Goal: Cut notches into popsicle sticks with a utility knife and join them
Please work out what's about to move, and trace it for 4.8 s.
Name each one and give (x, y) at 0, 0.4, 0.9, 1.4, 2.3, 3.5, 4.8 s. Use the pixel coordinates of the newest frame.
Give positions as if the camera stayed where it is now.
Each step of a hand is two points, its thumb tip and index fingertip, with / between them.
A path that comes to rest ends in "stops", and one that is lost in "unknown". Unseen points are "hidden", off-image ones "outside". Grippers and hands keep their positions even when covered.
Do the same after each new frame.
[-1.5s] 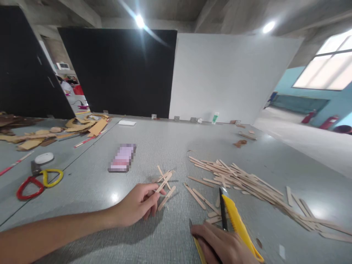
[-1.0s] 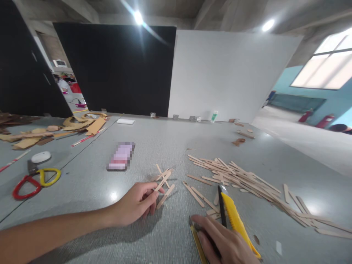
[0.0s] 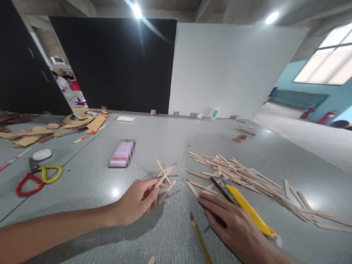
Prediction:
slim gold craft knife: (200, 239) (200, 239) (200, 239) (200, 239) (200, 239) (225, 204) (238, 213)
black pen: (223, 191) (223, 191) (223, 191) (223, 191) (223, 187) (246, 222) (219, 223)
popsicle stick: (193, 189) (180, 208) (179, 202) (179, 207) (180, 216) (181, 234) (178, 232)
popsicle stick: (163, 178) (168, 189) (167, 185) (160, 174) (145, 174) stops
left hand: (161, 189)/(164, 195) (157, 192)/(166, 191) (160, 204)/(175, 199) (153, 190)/(161, 177) (167, 214)/(172, 211) (168, 242)/(168, 236) (156, 241)/(170, 249)
right hand: (209, 210)/(196, 199) (205, 222)/(188, 220) (211, 201)/(202, 191) (218, 206)/(208, 210) (222, 195)/(229, 207) (228, 208)/(228, 204) (179, 220)/(191, 236)

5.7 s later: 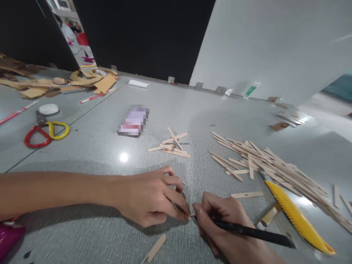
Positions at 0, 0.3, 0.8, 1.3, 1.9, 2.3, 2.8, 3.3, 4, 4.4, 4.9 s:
black pen: (250, 232) (250, 232) (247, 230) (250, 234) (260, 221) (252, 228) (248, 225) (249, 230) (251, 232) stops
left hand: (167, 211)/(188, 232) (168, 215)/(187, 228) (170, 210)/(186, 222) stops
right hand: (192, 203)/(210, 230) (191, 202)/(208, 229) (192, 201)/(209, 229) (191, 201)/(213, 228) (198, 195)/(213, 225) (193, 201)/(213, 227) (192, 201)/(214, 225) (192, 203)/(212, 227) (195, 204)/(218, 225) (197, 204)/(222, 226) (197, 203)/(221, 224)

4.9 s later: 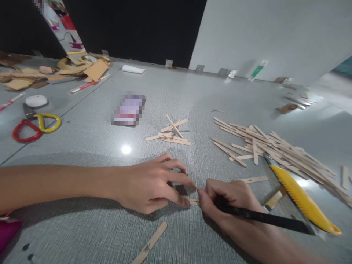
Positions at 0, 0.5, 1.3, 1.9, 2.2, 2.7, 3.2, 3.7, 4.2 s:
black pen: (259, 216) (258, 215) (253, 212) (255, 213) (256, 213) (257, 213) (265, 211) (242, 221) (220, 231)
popsicle stick: (194, 202) (194, 202) (193, 201) (193, 201) (193, 201) (193, 201) (197, 202) (192, 189) (189, 188)
notched popsicle stick: (149, 246) (149, 246) (149, 246) (149, 246) (149, 246) (149, 246) (149, 246) (174, 232) (199, 218)
left hand: (169, 194)/(187, 208) (169, 194)/(187, 209) (170, 193)/(186, 209) (169, 194)/(186, 210) (169, 193)/(186, 209) (169, 194)/(187, 209) (168, 191)/(188, 209) (175, 181)/(180, 188) (176, 186)/(179, 186)
right hand: (199, 191)/(225, 210) (199, 192)/(226, 209) (194, 190)/(217, 213) (196, 190)/(220, 212) (196, 190)/(221, 211) (199, 190)/(225, 208) (198, 188)/(214, 212) unknown

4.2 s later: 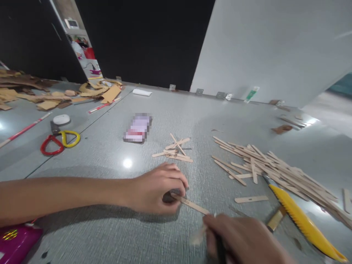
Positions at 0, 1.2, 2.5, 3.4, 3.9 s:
slim gold craft knife: (278, 217) (278, 217) (278, 217) (311, 208) (334, 202)
black pen: (220, 248) (233, 230) (225, 234) (210, 192) (210, 192)
popsicle stick: (191, 204) (190, 203) (188, 201) (198, 193) (193, 250)
notched popsicle stick: (200, 232) (200, 189) (192, 201) (211, 168) (211, 168)
left hand: (179, 202)/(181, 202) (185, 200)/(184, 201) (185, 200)/(185, 203) (183, 193)/(181, 194) (189, 242)/(184, 240)
right hand: (186, 227)/(192, 222) (194, 195)/(196, 212) (195, 201)/(191, 210) unknown

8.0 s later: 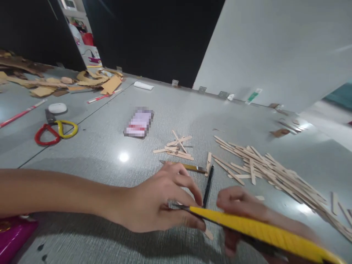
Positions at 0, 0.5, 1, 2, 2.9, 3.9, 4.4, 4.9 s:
large yellow utility knife: hidden hidden hidden (245, 239) (232, 246) (243, 252) (245, 252) (250, 249)
popsicle stick: (205, 230) (203, 228) (200, 226) (194, 216) (193, 218) stops
left hand: (208, 231)/(202, 227) (186, 230)/(189, 215) (184, 225)/(184, 219) (179, 207)/(187, 215) (180, 210)/(180, 215) (183, 209)/(174, 215) stops

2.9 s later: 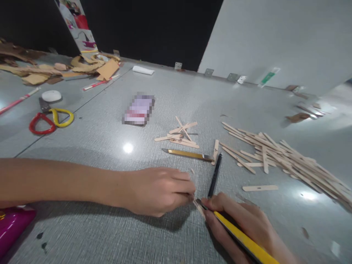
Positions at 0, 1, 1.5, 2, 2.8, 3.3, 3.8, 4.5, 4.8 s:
large yellow utility knife: (243, 239) (257, 246) (260, 248) (266, 244) (269, 244) (265, 247) (263, 250) (269, 251) (274, 253)
left hand: (185, 200)/(185, 204) (188, 199)/(178, 205) (187, 199)/(180, 205) (186, 200)/(180, 207) (186, 198)/(185, 207) (188, 199)/(182, 207) (188, 200)/(178, 206) (186, 198)/(180, 204) (187, 197)/(183, 203)
right hand: (208, 211)/(205, 219) (208, 213)/(222, 231) (210, 213)/(225, 231) (211, 208)/(211, 215) (210, 206)/(210, 214) (207, 208)/(207, 216) (207, 211)/(214, 224) (208, 210)/(219, 225) (209, 210)/(223, 227)

